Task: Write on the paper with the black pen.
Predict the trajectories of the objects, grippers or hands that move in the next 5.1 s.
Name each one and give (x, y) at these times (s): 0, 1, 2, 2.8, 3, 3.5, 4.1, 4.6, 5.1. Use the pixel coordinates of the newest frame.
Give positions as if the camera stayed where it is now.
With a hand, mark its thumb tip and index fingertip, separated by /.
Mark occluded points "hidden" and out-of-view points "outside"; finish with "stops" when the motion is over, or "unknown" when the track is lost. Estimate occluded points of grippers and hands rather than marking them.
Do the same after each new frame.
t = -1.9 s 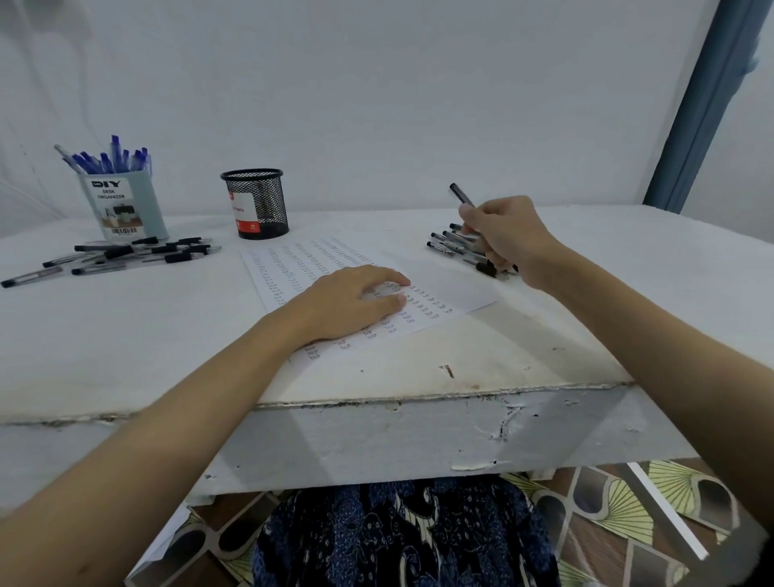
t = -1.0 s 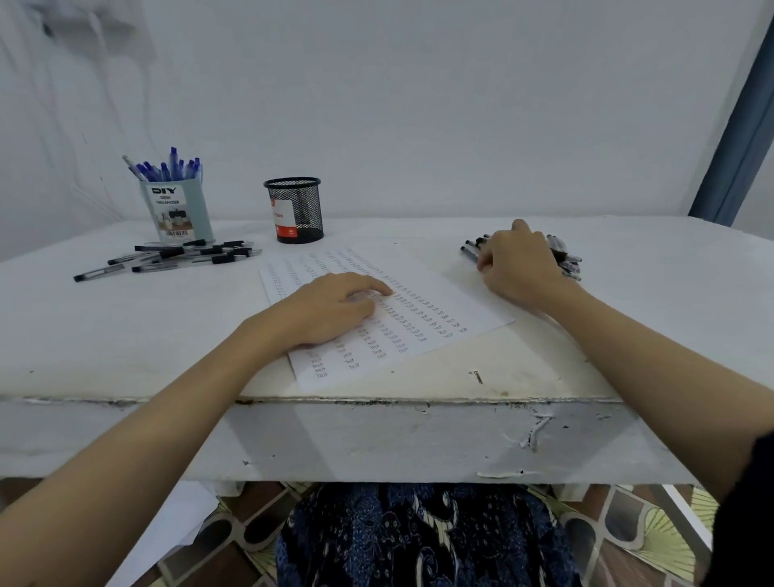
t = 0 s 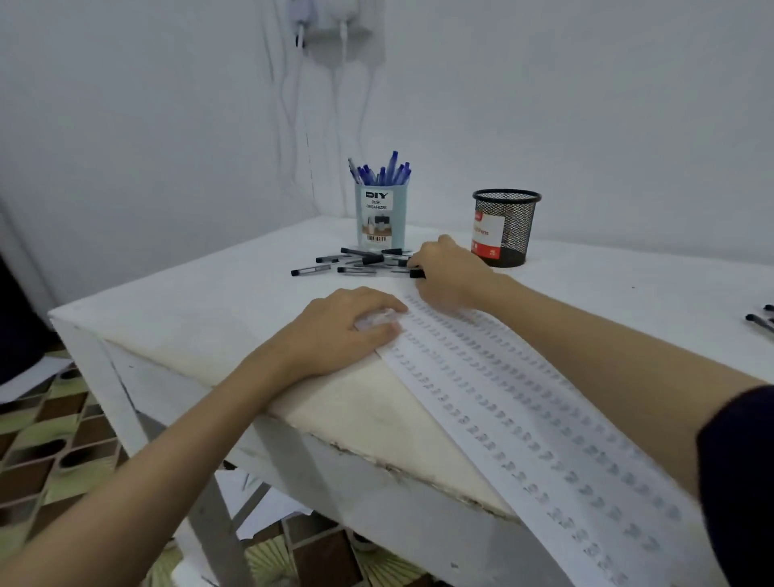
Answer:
white paper with handwriting: (520, 418) (602, 452) (566, 420) (550, 415) (550, 415) (549, 416) (551, 416) stops
black pen: (393, 263) (578, 236) (518, 233) (525, 242) (525, 242) (523, 240) (524, 239) (525, 237) (543, 232)
left hand: (403, 320)/(413, 307) (462, 337)/(467, 314) (483, 317)/(489, 302) (477, 318)/(484, 300) stops
right hand: (423, 274)/(412, 262) (575, 251)/(589, 235) (506, 205)/(480, 253) (491, 265)/(496, 272) (490, 267)/(496, 274) (495, 268)/(499, 276) (496, 267)/(496, 276) (496, 264)/(499, 271) (504, 248)/(508, 258)

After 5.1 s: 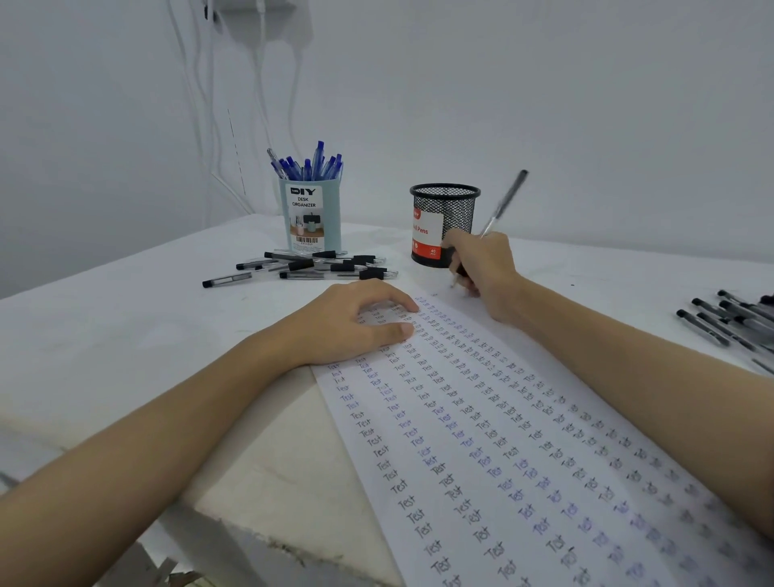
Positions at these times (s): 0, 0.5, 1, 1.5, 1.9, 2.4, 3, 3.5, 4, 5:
white paper with handwriting: (502, 436) (515, 448) (493, 446) (509, 446) (446, 438) (440, 429) (452, 438) (472, 438) (469, 433) (468, 443)
black pen: (489, 228) (494, 255) (588, 305) (663, 329) stops
black pen: hidden hidden hidden hidden (344, 270) (331, 275) (441, 217) (507, 210) (489, 204) (487, 234)
left hand: (415, 327)/(423, 307) (414, 324)/(422, 307) (422, 334)/(413, 313) (413, 336)/(413, 313) (347, 333)/(353, 311) (334, 329)/(340, 308) (358, 322)/(368, 302) (425, 322)/(428, 297) stops
right hand: (445, 247)/(450, 258) (471, 226)/(476, 249) (561, 291)/(573, 303) (597, 283)/(608, 280) (400, 246)/(393, 259) (372, 269)/(366, 269) (451, 252)/(450, 231) (525, 126)/(519, 218) (479, 200)/(433, 230) (455, 269)/(459, 273)

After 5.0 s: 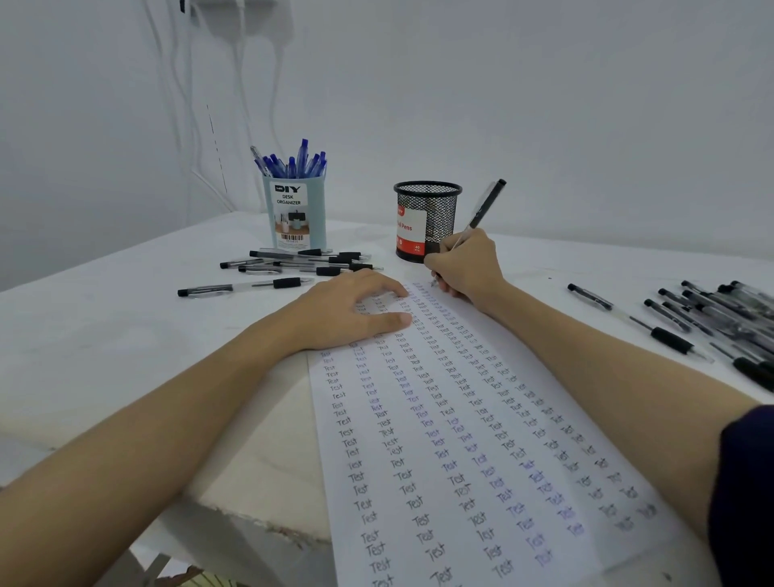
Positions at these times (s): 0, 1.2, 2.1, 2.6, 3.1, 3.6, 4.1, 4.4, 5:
white paper with handwriting: (453, 430) (453, 431) (452, 418) (439, 419) (476, 416) (508, 437) (472, 401) (486, 397) (542, 426)
black pen: (469, 230) (472, 228) (483, 229) (509, 245) (580, 277) (658, 307) (647, 301) stops
left hand: (414, 318)/(414, 295) (416, 316)/(413, 296) (414, 314)/(412, 295) (413, 314)/(410, 294) (419, 319)/(410, 296) (427, 353)/(403, 317) (392, 326)/(372, 300) (411, 320)/(389, 299) (359, 333)/(370, 313)
right hand: (439, 265)/(443, 269) (444, 262)/(449, 261) (446, 256)/(450, 261) (497, 220)/(497, 237) (578, 277)/(569, 279) (665, 316)/(675, 328) (679, 317)/(680, 327) (676, 318)/(676, 327) (470, 230)/(466, 242)

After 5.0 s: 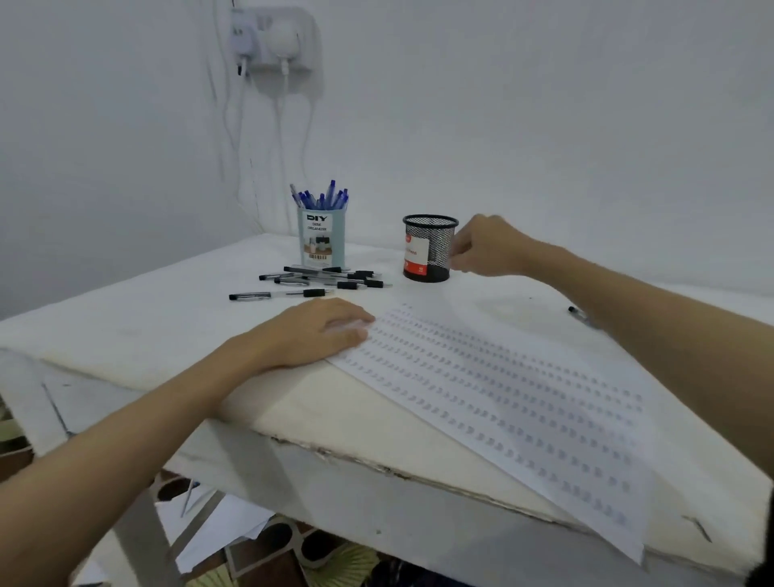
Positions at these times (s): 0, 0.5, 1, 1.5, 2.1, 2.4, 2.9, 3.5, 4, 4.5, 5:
white paper with handwriting: (508, 405) (432, 382) (486, 392) (531, 440) (498, 418) (484, 404) (473, 405) (469, 403) (470, 406) (467, 403) (473, 405)
black pen: (281, 294) (277, 294) (408, 218) (497, 234) (485, 238) (454, 256) stops
left hand: (369, 330)/(378, 317) (349, 331)/(361, 314) (348, 331)/(362, 313) (420, 352)/(433, 329) (420, 341)/(424, 323) (415, 335)/(418, 318) stops
right hand: (458, 255)/(455, 264) (320, 286)/(311, 286) (413, 268)/(413, 247) (498, 187)/(500, 250) (496, 171)/(496, 251) (439, 238)/(410, 283) (411, 277)/(420, 296) (419, 292)/(432, 296) (420, 290)/(433, 297) (422, 289)/(434, 294) (418, 277)/(428, 286)

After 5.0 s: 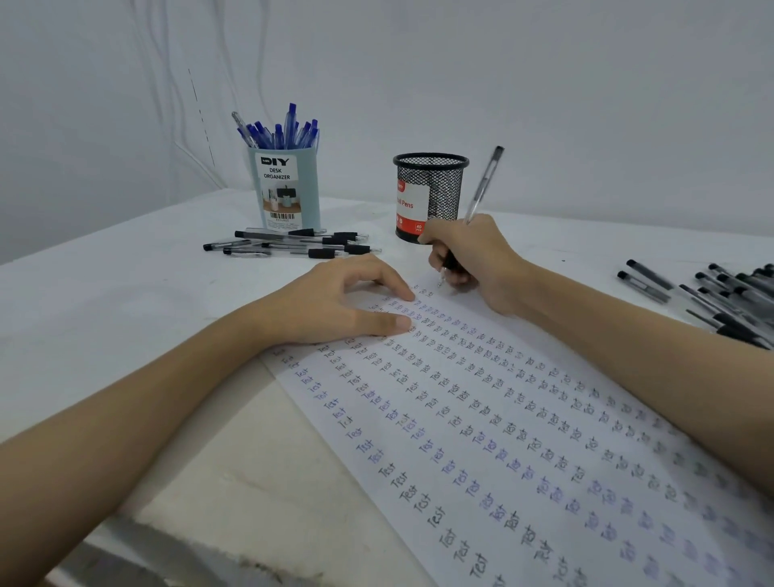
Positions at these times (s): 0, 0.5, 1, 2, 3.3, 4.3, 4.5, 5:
white paper with handwriting: (508, 430) (537, 448) (528, 444) (381, 405) (542, 434) (530, 407) (522, 406) (520, 408)
black pen: (472, 214) (517, 213) (640, 309) hidden hidden hidden (661, 306) (661, 306)
black pen: hidden (318, 248) (318, 248) (278, 249) (630, 157) (499, 204) (503, 209) (496, 210)
left hand: (417, 326)/(420, 300) (423, 332)/(418, 302) (409, 317)/(422, 297) (245, 297)/(264, 280) (419, 309)/(433, 291) (441, 297)/(438, 273) stops
right hand: (421, 241)/(436, 253) (491, 185)/(492, 217) (642, 298)/(660, 303) (324, 248)/(321, 250) (668, 32)/(601, 180) (427, 222)/(441, 258) (444, 242)/(465, 255) (449, 254)/(473, 258)

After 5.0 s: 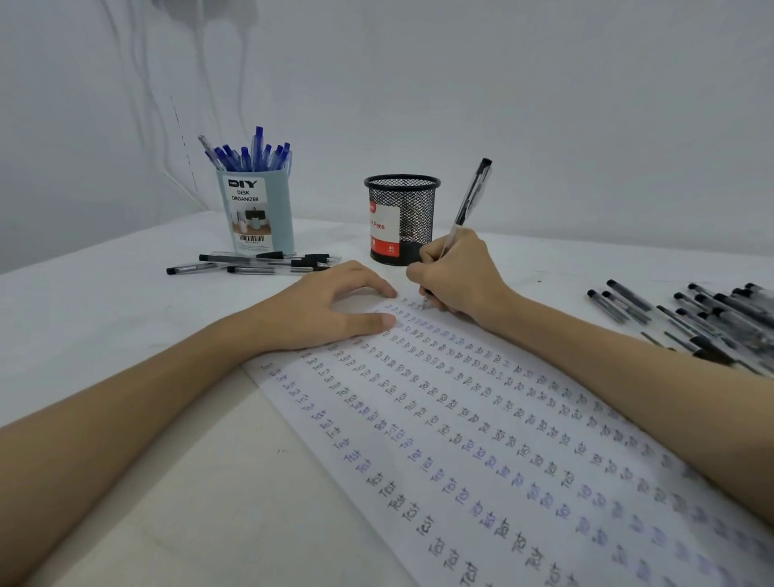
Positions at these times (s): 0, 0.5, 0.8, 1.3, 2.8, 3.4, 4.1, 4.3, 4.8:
white paper with handwriting: (490, 442) (492, 445) (492, 441) (491, 446) (519, 459) (481, 422) stops
black pen: (457, 231) (457, 229) (459, 230) (460, 229) (502, 272) (590, 303) (590, 303) (590, 303) hidden
black pen: hidden hidden hidden hidden hidden (282, 273) (269, 275) (266, 278) (343, 233)
left hand: (399, 319)/(408, 297) (399, 321)/(406, 298) (402, 320)/(406, 297) (399, 321)/(406, 298) (392, 316)/(404, 293) (260, 303)/(269, 303) (175, 321)/(184, 310) (172, 320)/(183, 310) (231, 308)/(246, 314)
right hand: (418, 276)/(439, 280) (421, 276)/(440, 281) (422, 273)/(439, 278) (424, 272)/(441, 278) (488, 268)/(496, 291) (479, 231)/(501, 237) (322, 269)/(317, 265) (319, 276)/(310, 269) (346, 259)/(350, 238)

